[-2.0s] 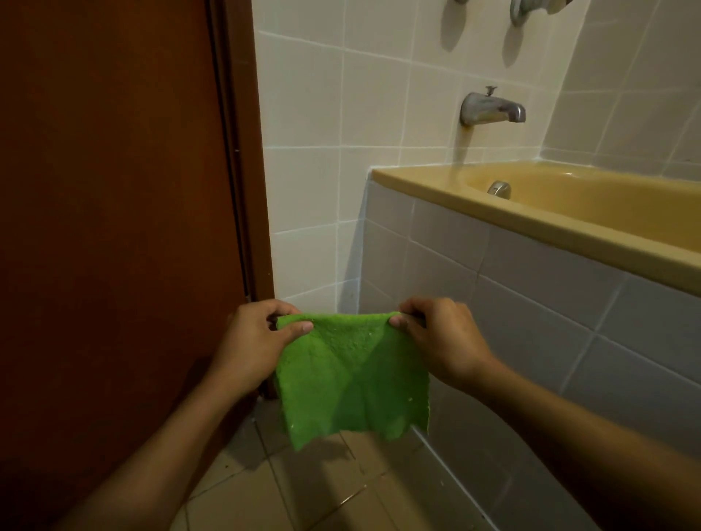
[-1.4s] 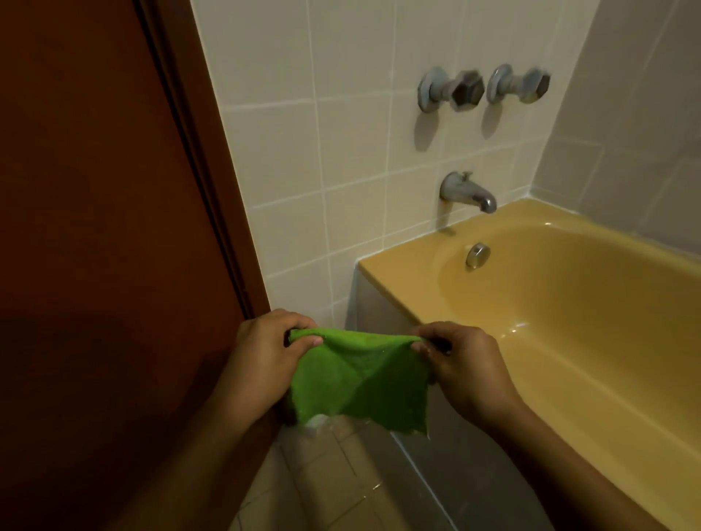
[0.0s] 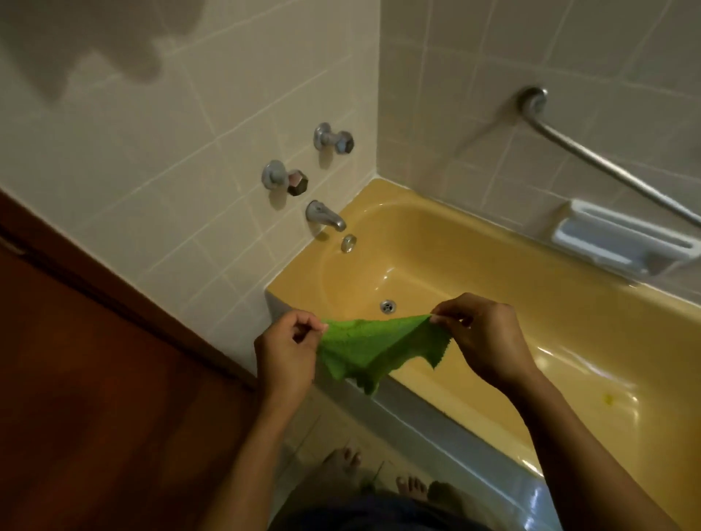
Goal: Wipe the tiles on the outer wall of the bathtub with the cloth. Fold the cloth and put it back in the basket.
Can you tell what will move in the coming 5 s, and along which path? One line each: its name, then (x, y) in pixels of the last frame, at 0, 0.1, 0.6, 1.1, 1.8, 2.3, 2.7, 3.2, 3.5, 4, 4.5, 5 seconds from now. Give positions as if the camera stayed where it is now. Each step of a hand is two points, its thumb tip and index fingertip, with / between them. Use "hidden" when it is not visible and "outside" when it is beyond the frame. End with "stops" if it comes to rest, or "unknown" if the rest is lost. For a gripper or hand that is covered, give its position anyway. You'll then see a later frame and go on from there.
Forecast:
green cloth: (378, 345) (380, 330) (536, 413) outside hidden hidden hidden hidden hidden hidden hidden hidden
left hand: (321, 333)/(320, 330) (336, 317)/(336, 314) (483, 357)/(497, 361) outside unknown
right hand: (436, 319)/(430, 319) (450, 316)/(445, 312) (661, 452)/(665, 447) unknown

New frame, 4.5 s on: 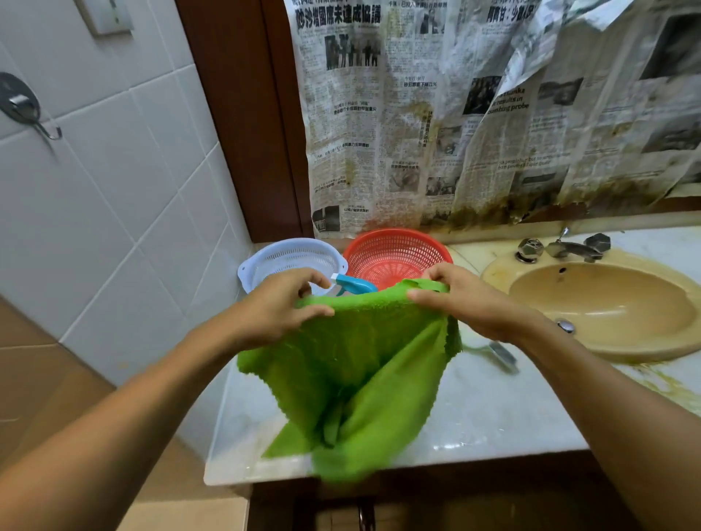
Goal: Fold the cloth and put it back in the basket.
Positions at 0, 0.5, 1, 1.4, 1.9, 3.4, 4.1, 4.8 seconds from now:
green cloth: (356, 370) (374, 315) (364, 273) (372, 324) (361, 297) (371, 402) (371, 402) (361, 346)
left hand: (331, 310)/(329, 293) (268, 228)/(269, 232) (253, 209)/(247, 214) (230, 239)/(216, 246) (206, 235)/(209, 230) (286, 355)/(291, 353) (279, 362)/(276, 354) (251, 329)/(256, 316)
right hand: (409, 293)/(426, 296) (489, 200)/(471, 202) (518, 177)/(513, 175) (524, 208)/(517, 200) (551, 207)/(540, 195) (439, 332)/(438, 332) (439, 339)/(432, 330) (466, 312)/(462, 305)

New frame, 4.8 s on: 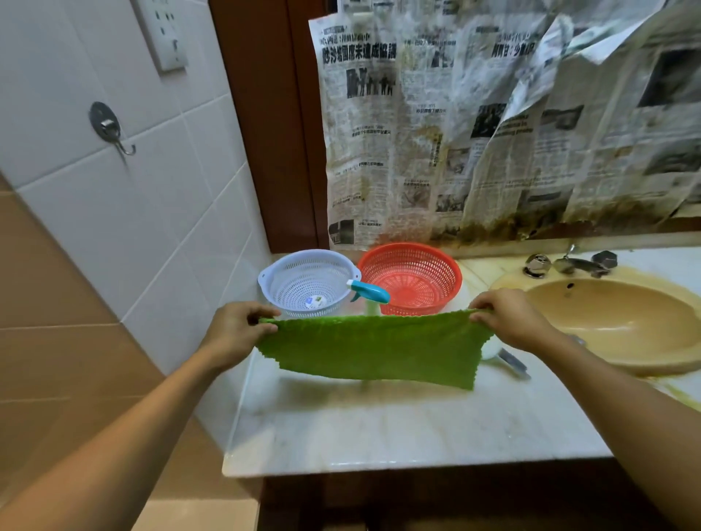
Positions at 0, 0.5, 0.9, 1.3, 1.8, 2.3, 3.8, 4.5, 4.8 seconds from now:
green cloth: (375, 347) (383, 406) (386, 418) (387, 414) (382, 405) (381, 405) (381, 403) (349, 407) (349, 406)
left hand: (273, 327)/(278, 315) (269, 436)/(280, 435) (280, 463)/(284, 460) (281, 457)/(284, 455) (287, 406)/(281, 406) (293, 405)/(285, 402) (368, 396)/(369, 385) (403, 406)/(411, 392) (401, 404)/(409, 392)
right hand: (473, 318)/(470, 312) (494, 408)/(491, 405) (496, 431)/(493, 428) (492, 420)/(491, 414) (468, 367)/(474, 363) (459, 369)/(462, 367) (459, 386)/(462, 375) (444, 404)/(452, 393) (445, 405)/(447, 409)

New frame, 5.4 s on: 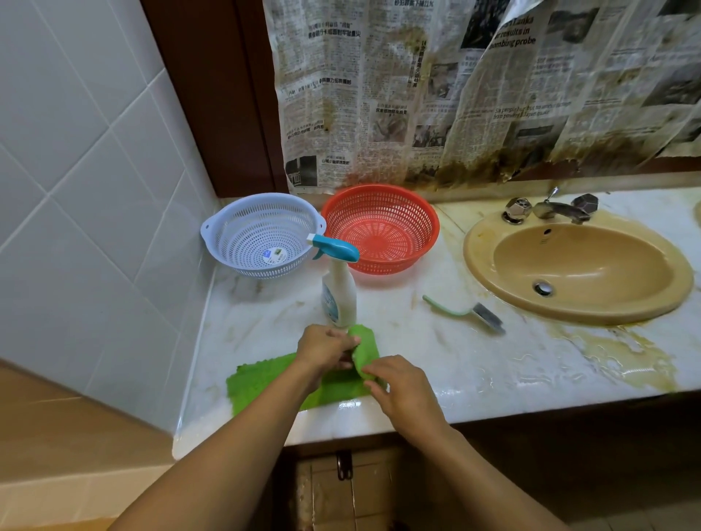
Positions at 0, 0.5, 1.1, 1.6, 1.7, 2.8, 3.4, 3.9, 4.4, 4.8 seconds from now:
green cloth: (325, 381) (329, 376) (292, 388) (292, 385) (293, 385) (247, 391) (257, 398) (260, 397) (262, 401) (283, 375)
left hand: (358, 341)/(350, 345) (338, 360)/(340, 342) (308, 338)/(309, 343) (284, 370)/(279, 361) (284, 371)/(278, 362) (233, 382)/(230, 367) (250, 370)/(249, 353) (232, 398)/(221, 358) (246, 402)/(236, 407) (271, 385)/(273, 382)
right hand: (367, 385)/(362, 371) (377, 384)/(377, 369) (312, 389)/(313, 370) (312, 391)/(319, 369) (313, 391)/(336, 372) (243, 434)/(244, 413) (258, 425)/(265, 400) (284, 391)/(301, 371) (266, 399)/(288, 391) (290, 380)/(299, 356)

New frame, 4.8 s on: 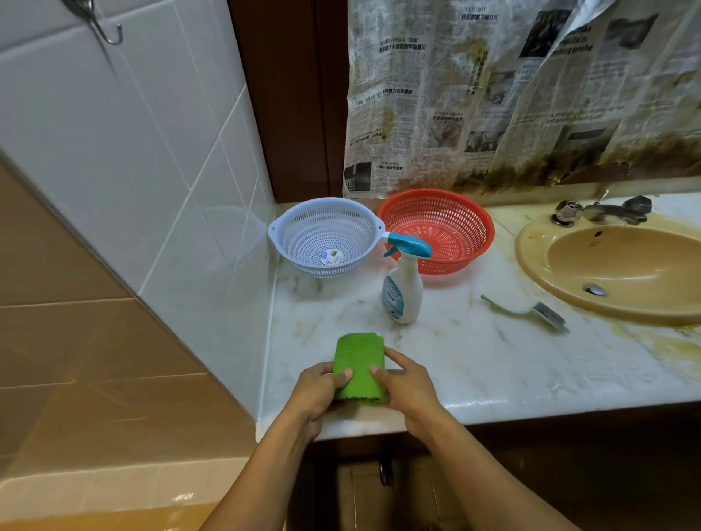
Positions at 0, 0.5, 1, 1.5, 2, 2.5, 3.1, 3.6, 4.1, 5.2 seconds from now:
green cloth: (359, 367) (424, 339) (378, 270) (310, 215) (308, 239) (305, 247) stops
white spray bottle with blue trigger: (403, 282) (403, 282) (403, 282) (403, 282) (403, 282) (403, 282) (403, 282) (403, 282) (378, 281) (413, 247)
left hand: (350, 376)/(350, 373) (419, 343)/(415, 334) (371, 276)/(370, 265) (305, 217)/(298, 218) (302, 236)/(292, 230) (287, 243)/(295, 244) (308, 264)/(306, 249) (361, 339)/(358, 327) (371, 314)/(352, 289) (438, 271)/(416, 229)
right hand: (370, 370)/(375, 348) (442, 347)/(439, 331) (400, 270)/(395, 255) (329, 216)/(320, 212) (321, 247)/(314, 237) (317, 255)/(311, 252) (332, 250)/(328, 232) (446, 307)/(442, 292) (381, 272)/(386, 245) (435, 225)/(436, 214)

